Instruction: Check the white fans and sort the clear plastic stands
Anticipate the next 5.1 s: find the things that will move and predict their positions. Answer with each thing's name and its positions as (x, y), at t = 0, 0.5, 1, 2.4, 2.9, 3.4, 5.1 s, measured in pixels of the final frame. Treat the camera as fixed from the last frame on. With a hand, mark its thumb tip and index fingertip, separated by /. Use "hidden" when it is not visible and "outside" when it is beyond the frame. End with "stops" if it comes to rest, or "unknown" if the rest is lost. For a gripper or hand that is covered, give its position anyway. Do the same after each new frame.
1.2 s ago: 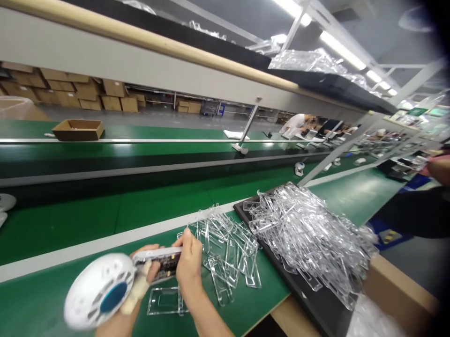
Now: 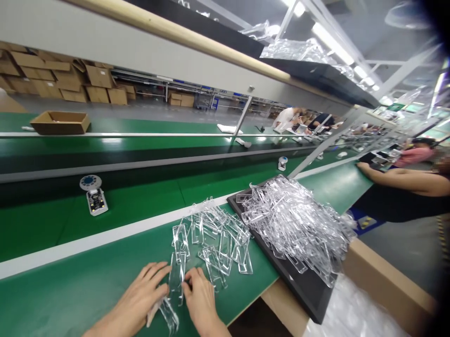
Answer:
stack of clear plastic stands: (167, 313) (171, 305) (159, 289) (149, 257) (168, 257) (171, 256) (243, 292)
left hand: (151, 299)/(163, 296) (157, 294)/(165, 291) (144, 290)/(158, 279) (151, 253)/(154, 244) (163, 253)/(165, 242) unknown
right hand: (190, 285)/(186, 281) (188, 282)/(182, 283) (191, 253)/(186, 242) (168, 238)/(162, 236) (180, 236)/(163, 243) (169, 247)/(162, 246) (246, 276)/(236, 273)

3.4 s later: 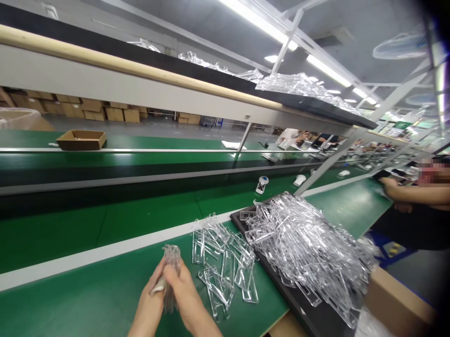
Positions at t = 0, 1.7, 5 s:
stack of clear plastic stands: (170, 273) (246, 322) outside
small bunch of clear plastic stands: (217, 291) (217, 291) (239, 279)
right hand: (169, 263)/(162, 262) (248, 302)/(238, 299) (272, 323)/(260, 323)

